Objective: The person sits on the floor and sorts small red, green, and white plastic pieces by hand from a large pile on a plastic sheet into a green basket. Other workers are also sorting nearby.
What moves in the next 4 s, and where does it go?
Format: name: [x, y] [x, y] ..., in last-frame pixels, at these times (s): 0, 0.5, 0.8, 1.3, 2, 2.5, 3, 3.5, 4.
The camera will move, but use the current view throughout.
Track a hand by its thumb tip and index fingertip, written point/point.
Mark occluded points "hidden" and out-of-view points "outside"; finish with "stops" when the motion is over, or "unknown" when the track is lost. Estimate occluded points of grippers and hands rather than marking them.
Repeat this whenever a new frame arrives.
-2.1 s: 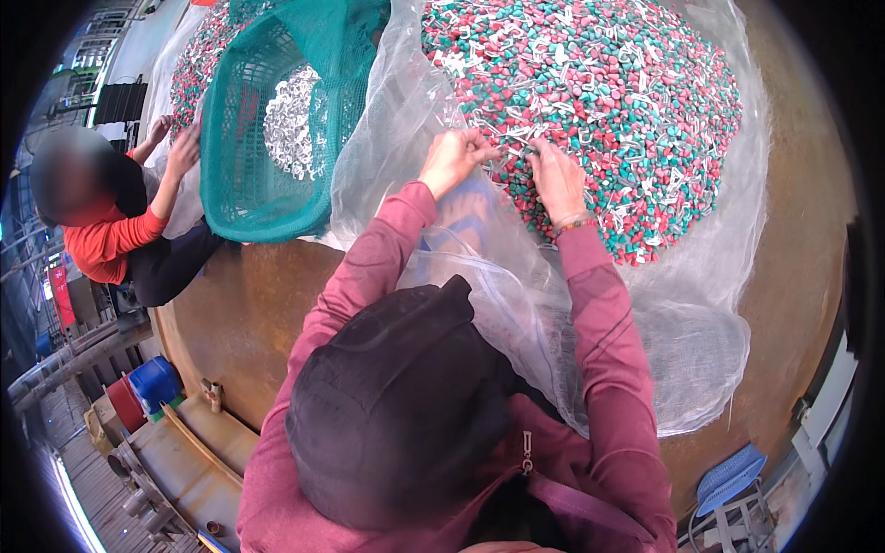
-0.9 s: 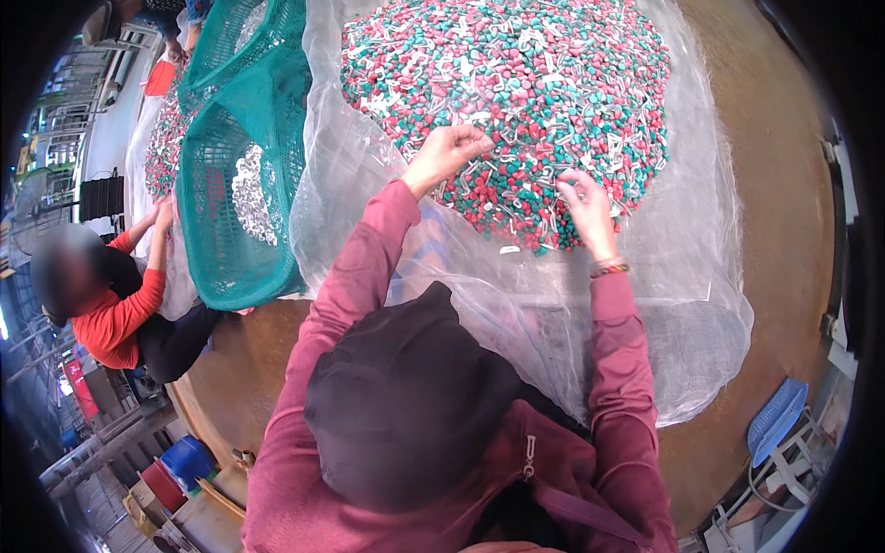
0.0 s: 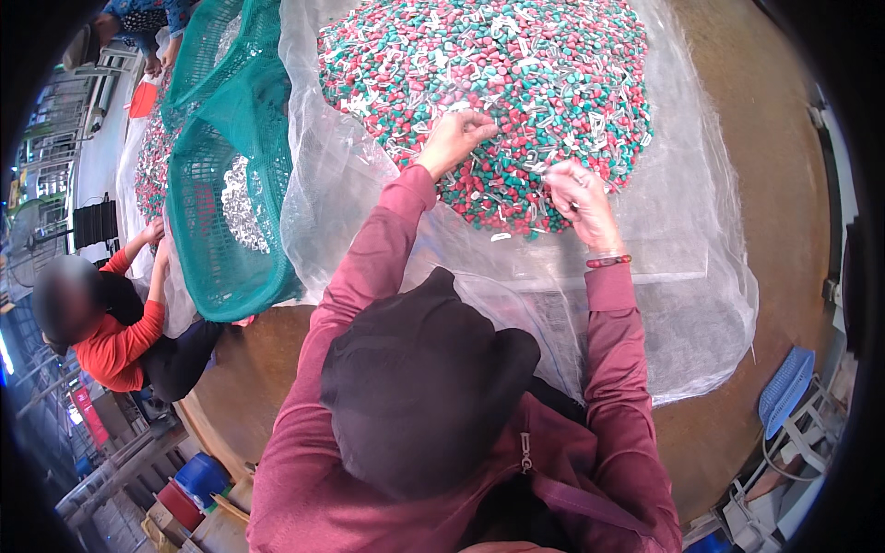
handful of white plastic pieces: [443, 144] [442, 143] [446, 146] hidden hidden [467, 132] hidden hidden hidden
small bunch of white plastic pieces: hidden hidden hidden [622, 210] [644, 239] hidden hidden hidden hidden
left hand: [495, 134]/[489, 126] [451, 115]/[448, 133] [468, 120]/[473, 124] [496, 155]/[481, 152] [538, 156]/[523, 153] [469, 100]/[471, 110] [536, 225]/[541, 214] [513, 169]/[516, 152] [498, 173]/[499, 160]
right hand: [554, 176]/[552, 178] [523, 174]/[526, 164] [515, 168]/[516, 164] [640, 188]/[628, 205] [644, 206]/[639, 204] [547, 211]/[545, 206] [580, 218]/[577, 207] [597, 194]/[598, 167] [574, 222]/[553, 207]

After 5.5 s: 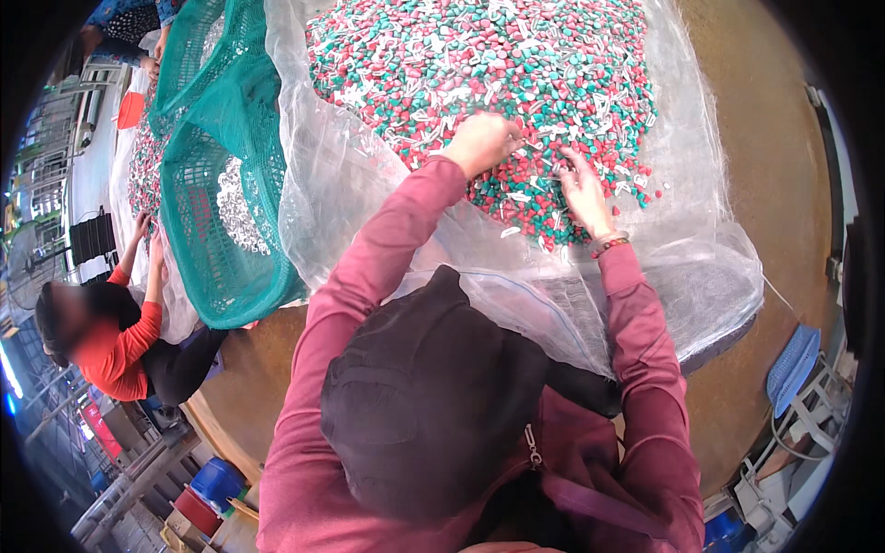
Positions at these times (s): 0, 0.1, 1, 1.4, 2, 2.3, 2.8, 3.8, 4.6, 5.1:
handful of white plastic pieces: hidden hidden [486, 138] [477, 135] [461, 131] [440, 134] [438, 137] [435, 141] [475, 154] [501, 164]
small bunch of white plastic pieces: hidden hidden hidden [619, 190] [613, 189] [611, 188] [606, 187] hidden [599, 176] hidden
left hand: [516, 141]/[512, 139] [507, 146]/[505, 142] [511, 155]/[506, 153] [509, 156]/[509, 145] [478, 131]/[477, 131] [457, 107]/[465, 106] [505, 128]/[506, 120] [418, 102]/[431, 122] [507, 171]/[501, 192] [497, 119]/[526, 126]
right hand: [561, 171]/[563, 155] [568, 169]/[571, 152] [576, 162]/[576, 162] [624, 166]/[623, 180] [552, 151]/[557, 149] [544, 144]/[548, 145] [617, 173]/[598, 167] [541, 161]/[539, 154] [592, 145]/[588, 147] [494, 136]/[504, 139]

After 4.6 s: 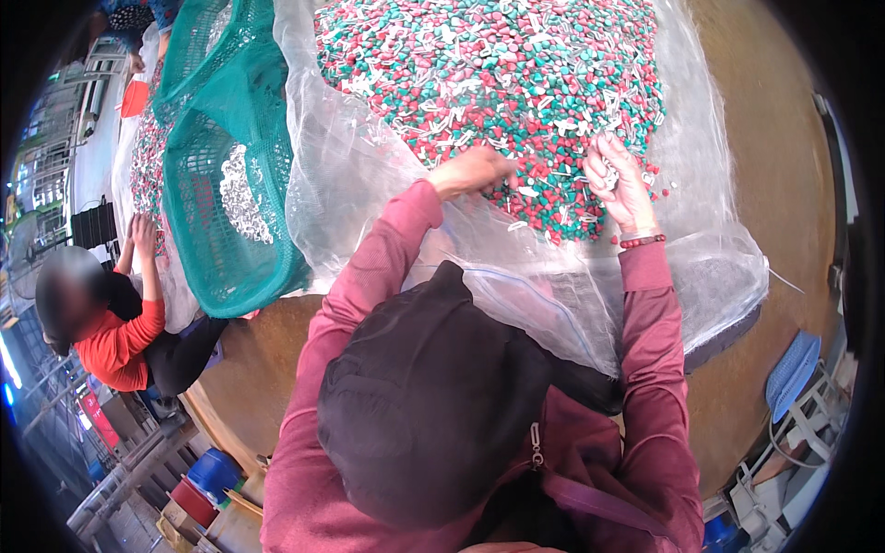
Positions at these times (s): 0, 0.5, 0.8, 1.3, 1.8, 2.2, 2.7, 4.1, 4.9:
handful of white plastic pieces: [485, 150] [511, 160] [421, 130] [442, 154] [452, 169] [442, 167] [466, 161] [326, 156] hidden
left hand: [516, 168]/[509, 189] [507, 115]/[536, 123] [413, 89]/[416, 104] [431, 107]/[444, 136] [447, 122]/[460, 153] [433, 119]/[451, 145] [442, 123]/[462, 119] [335, 160]/[331, 151] [254, 207]/[256, 205]
right hand: [601, 144]/[597, 146] [506, 131]/[516, 134] [534, 163]/[536, 158] [531, 197]/[526, 181] [539, 177]/[541, 182] [531, 163]/[542, 162] [469, 141]/[457, 115] [541, 185]/[531, 166] [590, 157]/[586, 118]

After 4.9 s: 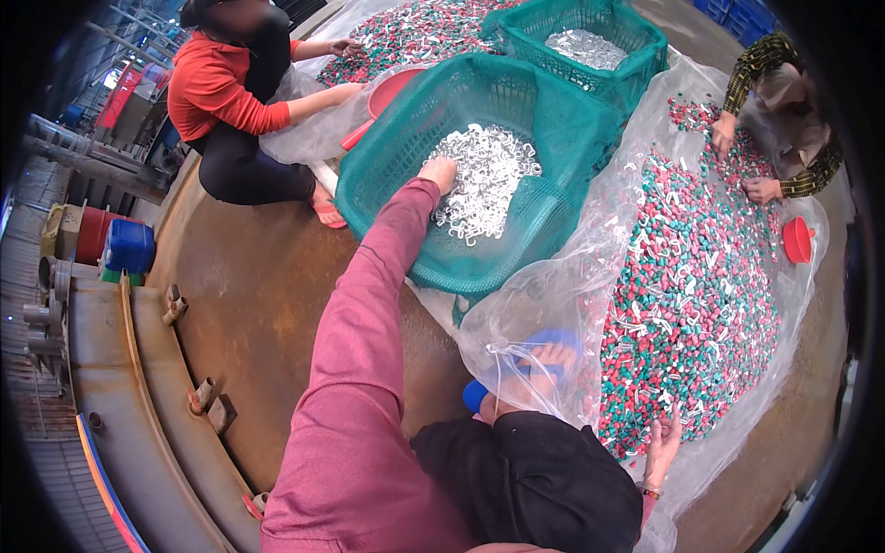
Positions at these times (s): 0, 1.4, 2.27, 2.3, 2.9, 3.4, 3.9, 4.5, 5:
small bunch of white plastic pieces: hidden hidden [631, 475] [630, 475] [642, 478] [654, 478] [666, 478] [666, 483] [666, 486]
left hand: [446, 176]/[447, 175] [570, 404]/[577, 401] [619, 437]/[620, 432] [631, 431]/[631, 427] [635, 424]/[634, 418] [627, 427]/[631, 421] [645, 418]/[649, 412] [668, 399]/[663, 408] [638, 398]/[637, 397]
right hand: [656, 424]/[677, 403] [632, 450]/[649, 432] [639, 470]/[634, 469] [637, 467]/[632, 464] [656, 476]/[647, 475] [642, 443]/[648, 440] [686, 473]/[670, 475] [632, 428]/[632, 430] [682, 475]/[671, 474]

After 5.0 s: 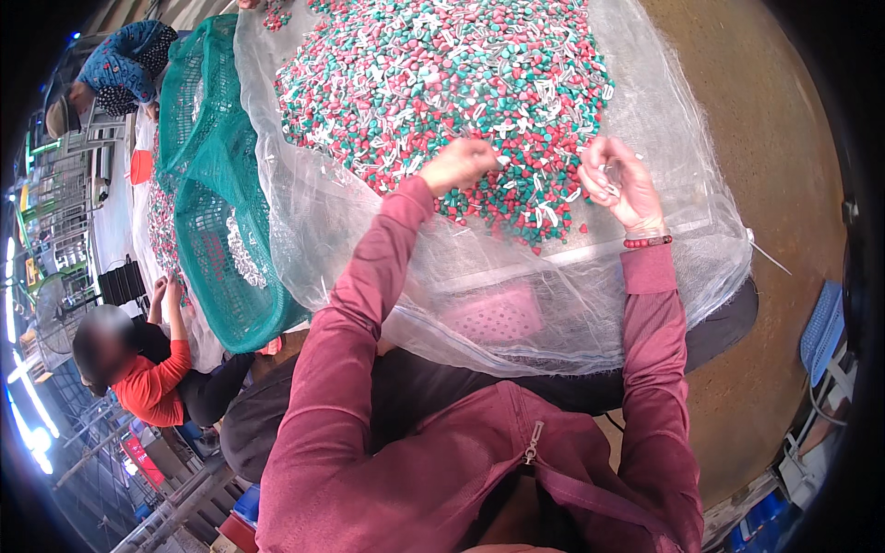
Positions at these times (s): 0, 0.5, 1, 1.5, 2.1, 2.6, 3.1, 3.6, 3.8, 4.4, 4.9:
small bunch of white plastic pieces: [608, 180] [596, 181] [585, 183] [598, 178] [614, 172] [596, 180] [580, 188] hidden hidden hidden [614, 200]
small bunch of white plastic pieces: [463, 146] [456, 146] [449, 146] hidden hidden hidden hidden hidden [458, 170] hidden hidden
left hand: [490, 166]/[492, 165] [498, 145]/[484, 146] [463, 130]/[470, 138] [488, 156]/[480, 151] [506, 185]/[501, 183] [503, 160]/[503, 164] [489, 211]/[472, 209] [474, 216]/[472, 219] [475, 159]/[478, 163] [537, 172]/[531, 168] [579, 204]/[569, 218]
right hand: [603, 150]/[595, 165] [547, 176]/[544, 174] [574, 156]/[567, 154] [545, 183]/[550, 182] [612, 156]/[611, 171] [552, 218]/[559, 213] [573, 163]/[576, 170] [535, 218]/[552, 218] [533, 214]/[545, 215] [545, 210]/[545, 210] [615, 163]/[611, 192]

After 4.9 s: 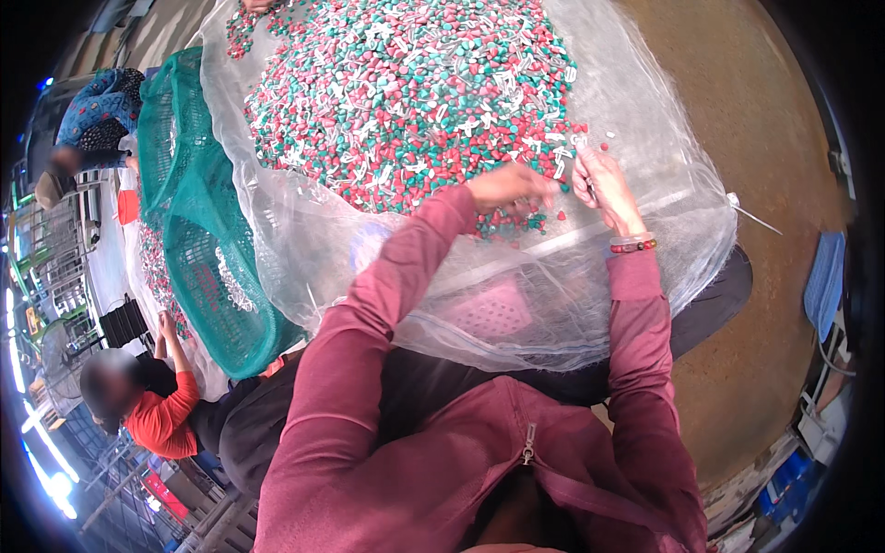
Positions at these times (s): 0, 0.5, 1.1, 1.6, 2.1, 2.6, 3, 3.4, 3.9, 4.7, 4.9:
small bunch of white plastic pieces: [588, 182] [589, 176] [591, 168] [602, 167] [613, 167] [617, 165] [619, 163] [622, 161] hidden hidden hidden
small bunch of white plastic pieces: hidden hidden [483, 170] hidden hidden hidden hidden [488, 161] [532, 132] hidden hidden
left hand: [553, 191]/[545, 207] [474, 134]/[469, 150] [497, 161]/[503, 162] [514, 162]/[511, 156] [505, 168]/[503, 165] [506, 177]/[511, 167] [511, 178]/[511, 170] [500, 153]/[502, 159] [551, 116]/[543, 130] [495, 149]/[489, 150] [491, 143]/[480, 151]
right hand: [584, 145]/[585, 175] [550, 172]/[560, 169] [590, 135]/[587, 152] [563, 163]/[567, 151] [610, 133]/[600, 132] [556, 153]/[566, 153] [545, 173]/[553, 169] [622, 139]/[616, 148] [549, 150]/[554, 141] [556, 132]/[563, 141] [543, 146]/[553, 142]

